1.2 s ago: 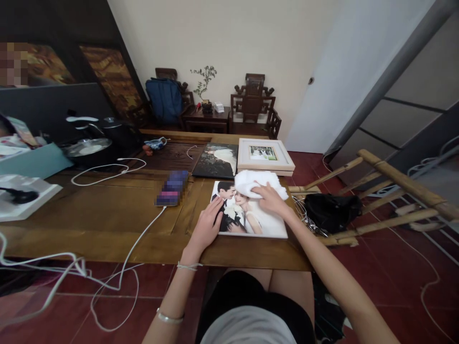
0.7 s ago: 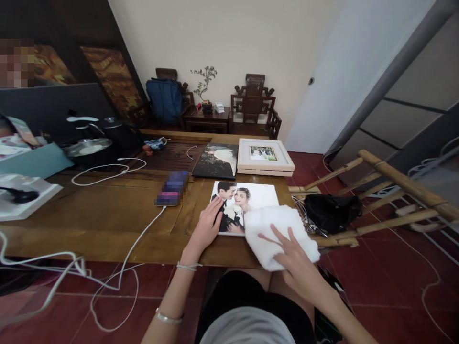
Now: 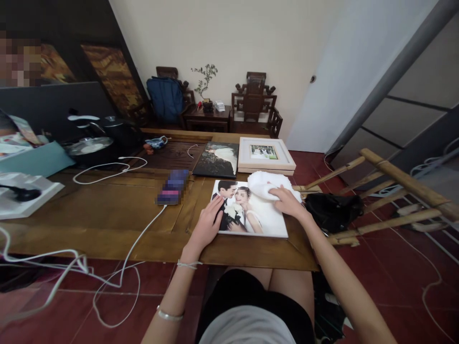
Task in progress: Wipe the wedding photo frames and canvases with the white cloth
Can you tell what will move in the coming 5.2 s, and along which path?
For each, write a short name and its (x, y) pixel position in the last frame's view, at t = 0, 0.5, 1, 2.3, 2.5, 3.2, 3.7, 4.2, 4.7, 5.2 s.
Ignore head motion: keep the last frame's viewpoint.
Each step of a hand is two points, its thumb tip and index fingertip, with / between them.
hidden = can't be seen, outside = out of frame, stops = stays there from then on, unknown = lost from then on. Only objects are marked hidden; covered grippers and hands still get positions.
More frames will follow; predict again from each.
white cloth: (273, 186) (277, 205) (276, 224) (274, 226) (272, 211) (270, 187) (268, 243) (256, 182) (251, 235) (252, 185)
right hand: (280, 202)/(265, 195) (285, 227)/(268, 221) (292, 252)/(272, 252) (286, 256)/(263, 252) (284, 237)/(262, 229) (277, 203)/(261, 195) (285, 275)/(260, 275) (257, 199)/(243, 192) (259, 263)/(237, 261) (253, 200)/(238, 193)

